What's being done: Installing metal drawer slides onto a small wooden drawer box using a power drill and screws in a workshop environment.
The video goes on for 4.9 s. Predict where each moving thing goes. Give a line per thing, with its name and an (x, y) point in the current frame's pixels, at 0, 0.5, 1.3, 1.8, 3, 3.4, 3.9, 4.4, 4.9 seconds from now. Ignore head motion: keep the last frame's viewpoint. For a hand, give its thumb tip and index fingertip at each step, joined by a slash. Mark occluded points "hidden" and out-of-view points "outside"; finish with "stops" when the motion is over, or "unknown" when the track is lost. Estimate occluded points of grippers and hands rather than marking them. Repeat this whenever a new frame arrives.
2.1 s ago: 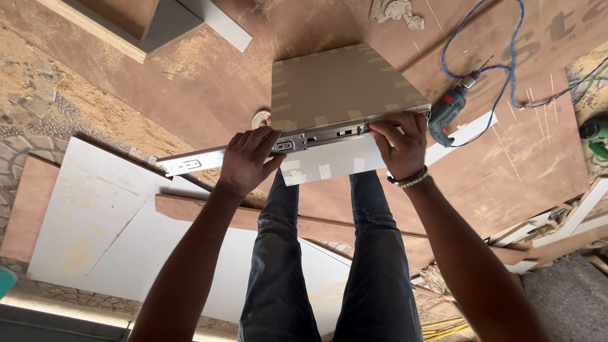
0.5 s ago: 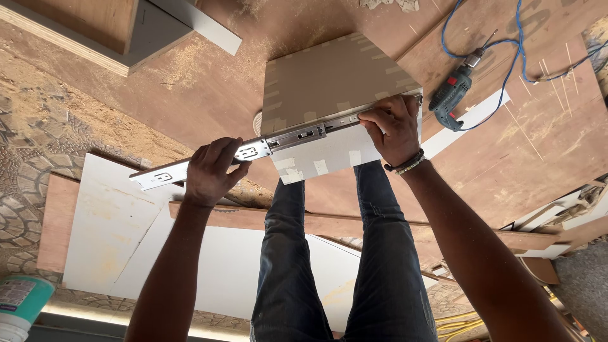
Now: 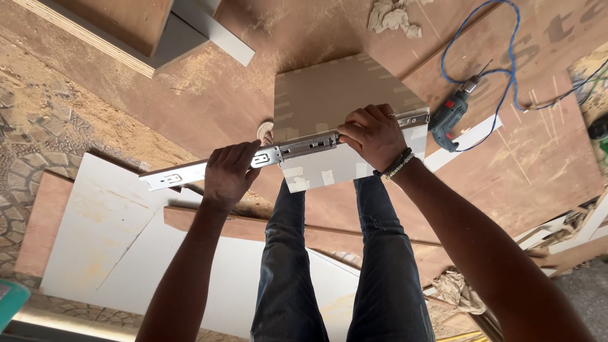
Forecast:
left hand: (259, 162)/(255, 141) (259, 164)/(253, 138) (270, 164)/(265, 140) (268, 164)/(263, 142) (269, 165)/(266, 140) (267, 161)/(262, 137) (259, 163)/(256, 139) (252, 152)/(249, 143) (254, 160)/(245, 153)

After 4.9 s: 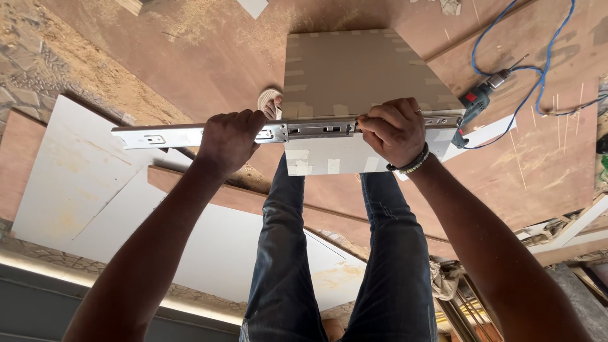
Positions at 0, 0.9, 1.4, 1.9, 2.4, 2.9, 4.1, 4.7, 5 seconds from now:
long metal drawer slide: (271, 133) (246, 134) (150, 155) (268, 205) outside outside hidden outside hidden
left hand: (260, 135)/(251, 127) (250, 131)/(248, 127) (168, 158)/(164, 142) (281, 197)/(293, 193) (146, 4)/outside outside (532, 64)/(515, 62) (530, 138)/(516, 129) (497, 174)/(485, 169)
right hand: (362, 118)/(366, 125) (358, 122)/(363, 124) (360, 134)/(364, 127) (333, 169)/(350, 107) (456, 114)/(464, 77) (518, 66)/(519, 57) (473, 98)/(462, 95) (488, 124)/(484, 122) (490, 28)/(490, 25)

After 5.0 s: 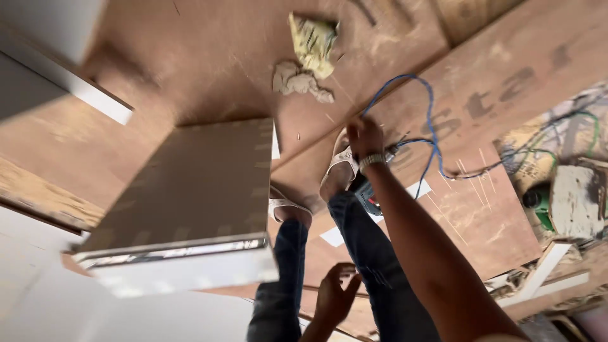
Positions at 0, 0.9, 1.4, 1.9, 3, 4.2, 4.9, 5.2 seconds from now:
teal corded power drill: (369, 190) (369, 190) (369, 190) (371, 180) outside outside outside outside
left hand: (358, 274)/(352, 266) (337, 134)/(340, 134) (373, 127)/(374, 128) (362, 196)/(365, 194) (234, 313)/(242, 308) (129, 263)/(127, 250) (106, 267)/(98, 259) (116, 267)/(104, 261)
right hand: (347, 124)/(348, 120) (352, 101)/(351, 93) (378, 134)/(378, 121) (366, 170)/(380, 164) outside outside outside outside

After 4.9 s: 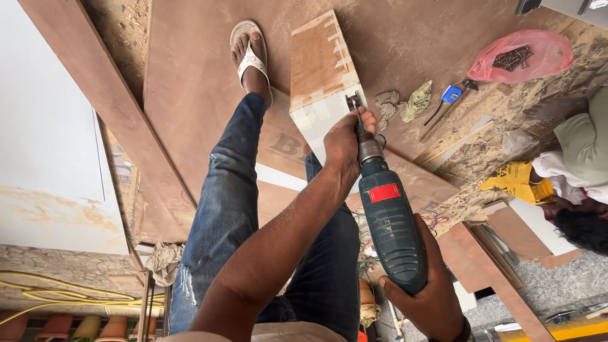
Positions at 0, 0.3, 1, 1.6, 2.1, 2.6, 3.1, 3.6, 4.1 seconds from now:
teal corded power drill: (389, 215) (391, 220) (391, 217) (394, 209) (394, 206) (392, 199) (385, 194) (423, 234) (426, 250)
left hand: (351, 113)/(364, 110) (352, 120)/(366, 117) (354, 122)/(367, 118) (345, 115)/(346, 116) (353, 99)/(341, 83) (355, 99)/(342, 84) (354, 97)/(341, 81) (351, 94)/(336, 78) (351, 97)/(337, 75)
right hand: (384, 280)/(418, 216) (387, 284)/(420, 221) (388, 281)/(419, 217) (393, 274)/(428, 203) (396, 273)/(431, 203) (401, 267)/(430, 187) (400, 266)/(422, 171) (418, 285)/(448, 203) (420, 302)/(446, 247)

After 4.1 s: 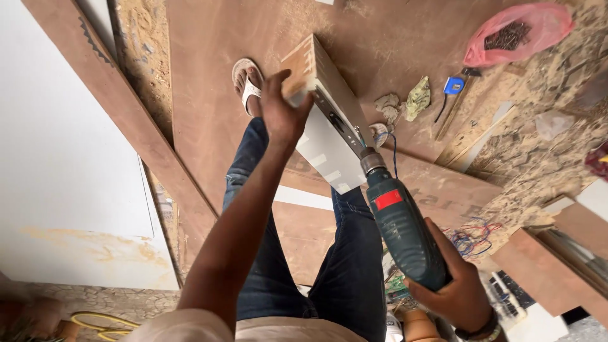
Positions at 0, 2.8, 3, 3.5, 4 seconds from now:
teal corded power drill: (399, 221) (395, 325) (431, 321) outside outside
left hand: (311, 93)/(293, 76) (294, 230)/(299, 244) (341, 194)/(347, 213) (532, 225)/(527, 242) (524, 233)/(524, 235)
right hand: (410, 281)/(430, 221) outside outside outside outside

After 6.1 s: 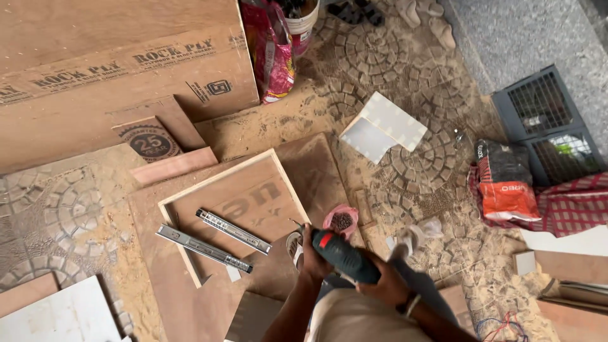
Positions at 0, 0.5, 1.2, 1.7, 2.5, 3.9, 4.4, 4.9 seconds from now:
teal corded power drill: (342, 255) (359, 268) (430, 247) (475, 273) outside outside outside outside
left hand: (306, 226)/(333, 231) (318, 269)/(335, 255) (398, 251)/(406, 243) (433, 285)/(441, 273) (494, 302)/(481, 307) (464, 145)/(465, 154) (467, 128)/(466, 135) outside/(460, 9)
right hand: (358, 286)/(358, 249) (400, 275)/(369, 253) (464, 252)/(438, 235) (520, 256)/(472, 255) outside/(584, 191) outside outside outside

